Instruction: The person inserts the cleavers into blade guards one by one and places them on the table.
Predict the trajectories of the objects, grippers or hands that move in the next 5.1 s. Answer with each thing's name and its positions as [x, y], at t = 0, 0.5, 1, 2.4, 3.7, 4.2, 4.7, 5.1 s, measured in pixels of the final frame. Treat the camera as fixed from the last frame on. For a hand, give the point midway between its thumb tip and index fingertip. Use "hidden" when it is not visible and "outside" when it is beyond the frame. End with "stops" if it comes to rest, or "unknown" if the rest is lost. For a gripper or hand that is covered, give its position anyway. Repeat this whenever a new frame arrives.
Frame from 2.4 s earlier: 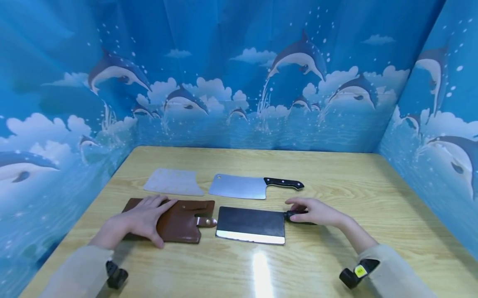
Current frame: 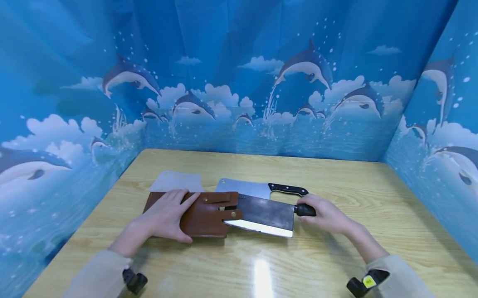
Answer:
brown leather sheath: [188, 214] [193, 211] [203, 215] [200, 215] [217, 219] [222, 217] [218, 216] [220, 214]
dark-bladed cleaver: [269, 214] [267, 215] [261, 216] [256, 216] [278, 205] [283, 203] [279, 205] [279, 201]
left hand: [196, 216] [200, 214] [209, 217] [208, 217] [225, 220] [230, 220] [226, 219] [227, 217]
right hand: [297, 211] [295, 211] [289, 210] [289, 206] [273, 205] [273, 205] [271, 206] [271, 202]

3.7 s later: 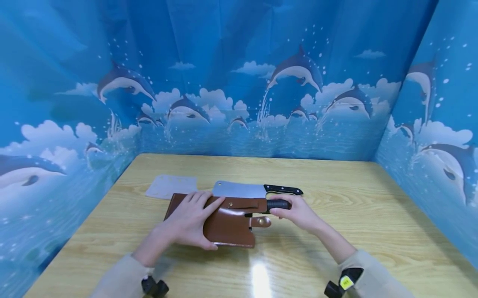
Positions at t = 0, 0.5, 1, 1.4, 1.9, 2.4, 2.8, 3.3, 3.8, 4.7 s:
brown leather sheath: [213, 220] [218, 219] [214, 217] [216, 215] [212, 218] [207, 221] [205, 226] stops
dark-bladed cleaver: [273, 204] [278, 203] [274, 205] [274, 201] [272, 206] [265, 210] [262, 215] [261, 216] [260, 220] [260, 220]
left hand: [221, 221] [226, 220] [222, 219] [223, 217] [220, 220] [215, 223] [215, 228] [215, 230] [205, 213] [167, 184]
right hand: [268, 205] [268, 205] [266, 206] [266, 202] [264, 207] [258, 211] [256, 217] [255, 219] [270, 210] [298, 185]

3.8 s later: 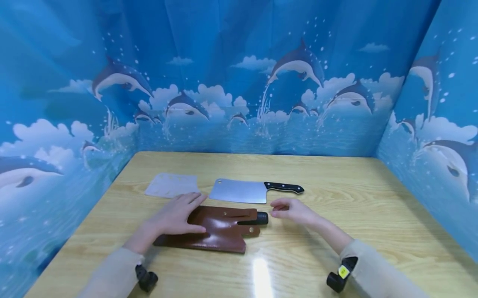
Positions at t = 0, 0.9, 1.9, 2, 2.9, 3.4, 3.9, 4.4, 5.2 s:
silver cleaver with riveted handle: [249, 190] [249, 190] [249, 190] [249, 190] [251, 193] [251, 193] [255, 194] [267, 196] [270, 185]
translucent white blade guard: [173, 185] [173, 185] [179, 190] [179, 190] [174, 192] [163, 183] [169, 189] [191, 194] [202, 199]
left hand: [205, 212] [166, 183] [183, 188] [183, 188] [178, 186] [166, 180] [170, 185] [192, 190] [204, 196]
right hand: [271, 209] [299, 183] [289, 187] [289, 187] [289, 187] [285, 188] [288, 195] [297, 193] [304, 189]

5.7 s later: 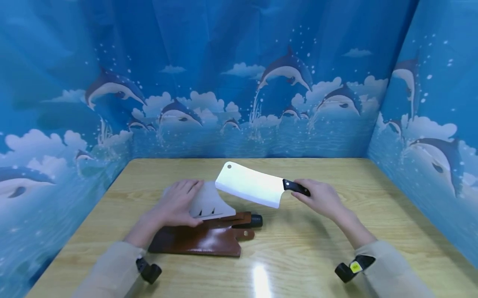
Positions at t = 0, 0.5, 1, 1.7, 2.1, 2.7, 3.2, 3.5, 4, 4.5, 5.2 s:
silver cleaver with riveted handle: [264, 187] [264, 189] [266, 206] [274, 213] [272, 227] [275, 238] [276, 238] [277, 239] [263, 238] [250, 231] [240, 223]
translucent white blade guard: [196, 201] [196, 203] [199, 206] [202, 212] [198, 223] [197, 233] [198, 231] [198, 232] [210, 234] [220, 228] [224, 222]
left hand: [202, 201] [202, 202] [204, 205] [210, 213] [211, 224] [213, 234] [214, 232] [215, 234] [224, 236] [234, 232] [234, 224]
right hand: [293, 189] [292, 190] [296, 199] [303, 204] [303, 217] [305, 226] [307, 228] [306, 229] [294, 229] [282, 225] [271, 218]

